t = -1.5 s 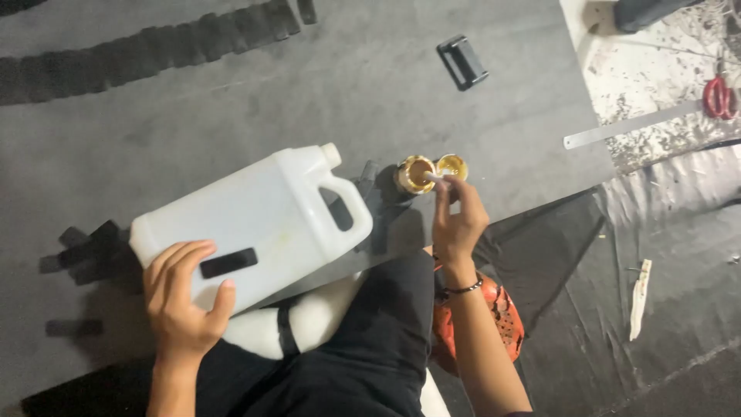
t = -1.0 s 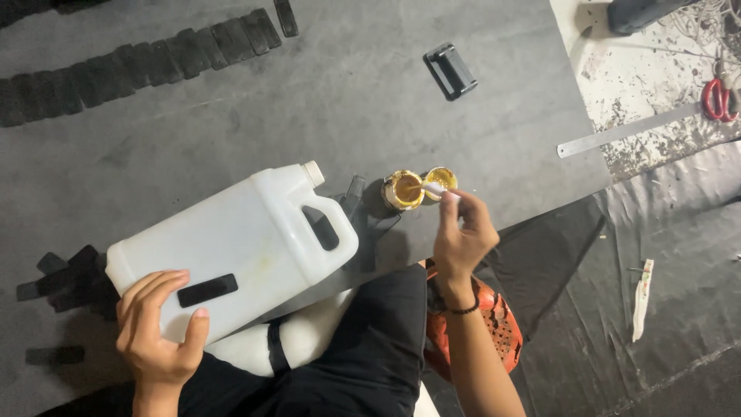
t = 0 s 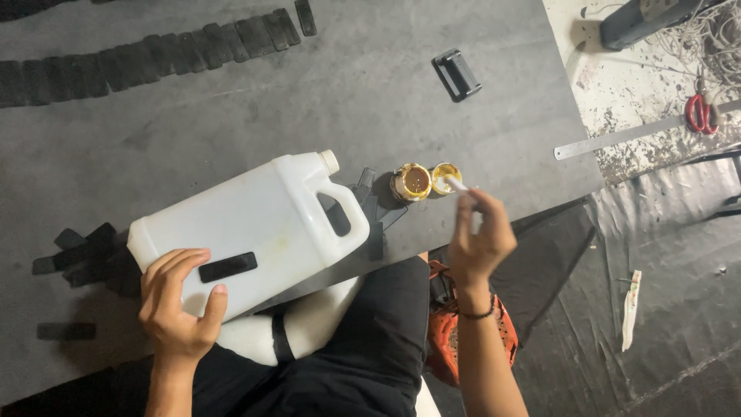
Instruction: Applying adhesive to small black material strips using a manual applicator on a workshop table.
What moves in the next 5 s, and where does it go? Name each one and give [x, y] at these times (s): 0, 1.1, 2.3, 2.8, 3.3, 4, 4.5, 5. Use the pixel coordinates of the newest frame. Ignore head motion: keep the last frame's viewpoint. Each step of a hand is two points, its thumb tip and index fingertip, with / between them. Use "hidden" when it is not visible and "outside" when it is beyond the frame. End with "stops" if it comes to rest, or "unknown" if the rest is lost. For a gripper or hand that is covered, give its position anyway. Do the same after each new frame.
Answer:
white glue applicator stick: [457, 185] [308, 254] [226, 261] [221, 259] [236, 251] [246, 259] [225, 274] [211, 277]
small black strip: [228, 266] [218, 266] [212, 263] [209, 263] [211, 263] [210, 266] [197, 269] [197, 269]
left hand: [215, 282]/[206, 257] [220, 277]/[204, 262] [217, 278]/[199, 260] [214, 278]/[195, 258] [215, 277]/[201, 259] [214, 277]/[202, 259] [184, 289]/[175, 268] [188, 274]/[171, 255]
right hand: [465, 197]/[472, 190] [326, 259]/[329, 245] [236, 265]/[224, 261] [235, 264]/[220, 260] [250, 253]/[236, 248] [260, 265]/[247, 261] [238, 277]/[223, 276] [223, 283]/[210, 280]

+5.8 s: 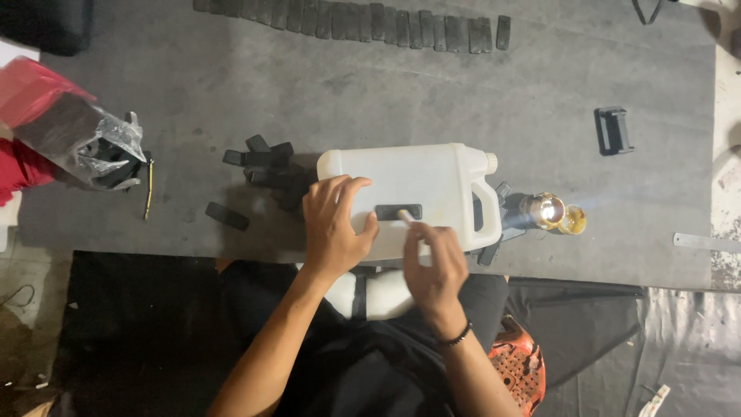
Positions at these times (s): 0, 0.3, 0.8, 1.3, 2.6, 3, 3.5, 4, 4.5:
white glue applicator stick: [409, 220] [390, 218] [428, 237] [457, 216] [529, 233] [610, 213] [685, 187] [668, 216] [669, 223]
small black strip: [398, 212] [398, 212] [398, 212] [404, 215] [514, 63] [522, 45] [519, 30] stops
left hand: [373, 216]/[370, 184] [373, 217]/[369, 183] [371, 217]/[371, 182] [371, 214]/[377, 213] [513, 73]/[509, 64] [516, 69]/[505, 67] [518, 50]/[509, 53] [517, 53]/[513, 57] [518, 53]/[514, 61]
right hand: [414, 230]/[410, 225] [395, 226]/[388, 220] [438, 244]/[433, 241] [475, 226]/[471, 217] [542, 242]/[538, 234] [607, 225]/[622, 217] [692, 200]/[695, 197] [674, 227]/[681, 225] [679, 236]/[683, 234]

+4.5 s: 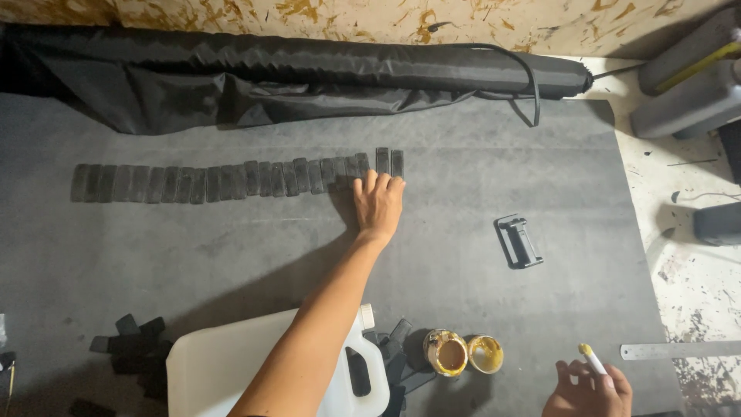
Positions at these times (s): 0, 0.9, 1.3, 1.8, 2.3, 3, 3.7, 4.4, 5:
white glue applicator stick: [592, 359] [458, 370] outside outside outside outside outside [470, 388] [459, 374]
small black strip: hidden hidden hidden hidden hidden [191, 406] [265, 399] stops
left hand: [402, 182]/[398, 190] [329, 206]/[339, 219] outside outside [124, 378]/[133, 370] outside outside outside/[246, 404] outside/[248, 402]
right hand: [604, 378]/[610, 374] [474, 385]/[473, 371] outside outside outside outside outside [477, 395]/[482, 385] [470, 372]/[475, 373]

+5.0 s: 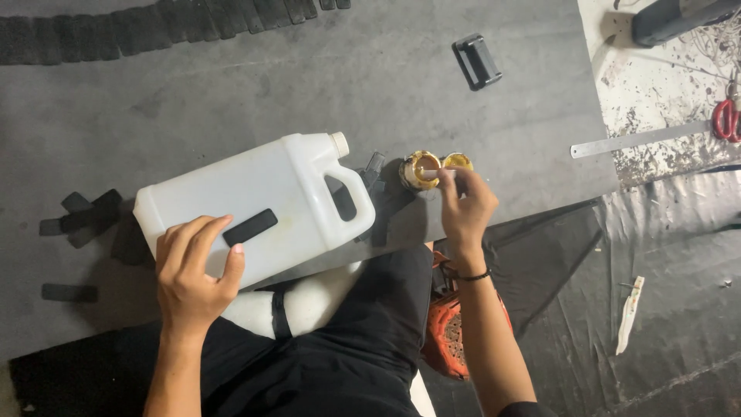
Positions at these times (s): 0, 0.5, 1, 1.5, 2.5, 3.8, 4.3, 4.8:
white glue applicator stick: [431, 174] [499, 166] [512, 166] [436, 172] [520, 160] [327, 221] [256, 229] [234, 246]
left hand: [237, 242]/[229, 217] [236, 243]/[229, 219] [232, 241]/[228, 221] [233, 241]/[231, 221] [231, 242]/[228, 222] [186, 241]/[179, 227] [213, 242]/[207, 243] [211, 243]/[208, 244]
right hand: [441, 167]/[445, 169] [531, 166]/[509, 164] [538, 175]/[527, 167] [436, 173]/[437, 169] [536, 172]/[536, 159] [346, 229]/[345, 214] [265, 233]/[256, 225] [241, 255]/[230, 251]

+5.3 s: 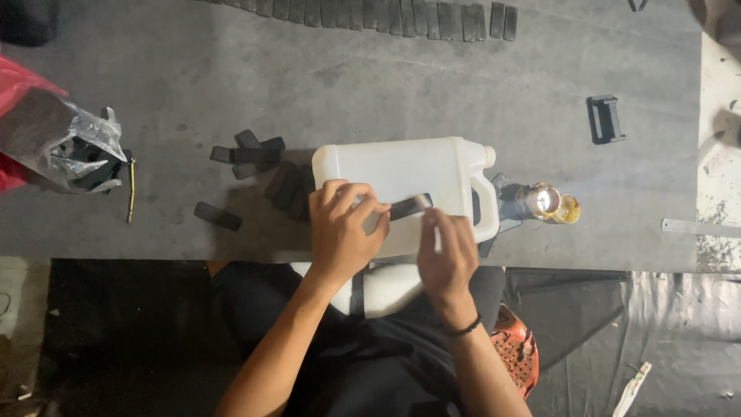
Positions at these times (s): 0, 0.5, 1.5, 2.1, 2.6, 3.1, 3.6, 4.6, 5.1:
white glue applicator stick: [426, 206] [411, 208] [438, 208] [438, 213] [426, 223] [412, 213] [419, 214] [439, 222] [449, 243]
right hand: [432, 217]/[427, 208] [416, 221]/[408, 213] [445, 214]/[439, 207] [446, 220]/[441, 214] [435, 232]/[430, 227] [418, 222]/[411, 215] [427, 223]/[422, 217] [447, 231]/[444, 226] [466, 251]/[465, 242]

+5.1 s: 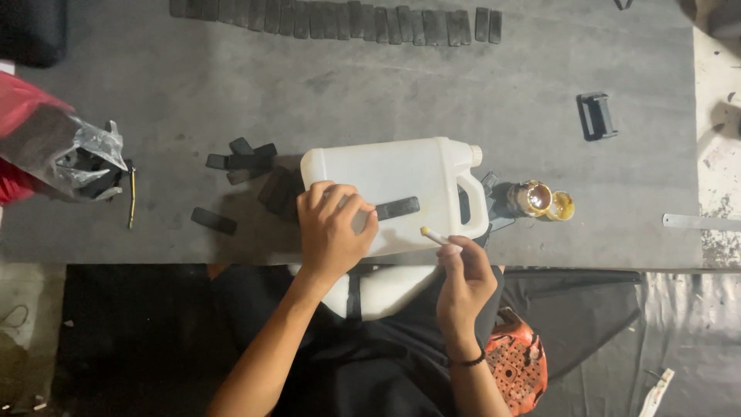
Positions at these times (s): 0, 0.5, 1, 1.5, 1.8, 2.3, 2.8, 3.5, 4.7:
white glue applicator stick: [437, 239] [446, 218] [437, 232] [461, 216] [469, 219] [441, 237] [467, 234] [538, 251] [602, 205]
left hand: [372, 213]/[367, 215] [380, 220]/[376, 224] [359, 215]/[380, 186] [358, 209]/[378, 179] [365, 223]/[382, 191] [377, 219]/[402, 188] [392, 220]/[386, 179] [392, 220]/[389, 188] [385, 209]/[383, 193]
right hand: [452, 245]/[452, 237] [461, 228]/[457, 220] [453, 238]/[447, 231] [475, 225]/[469, 219] [484, 227]/[478, 222] [456, 243]/[449, 235] [481, 243]/[477, 232] [542, 262]/[549, 256] [622, 211]/[612, 210]

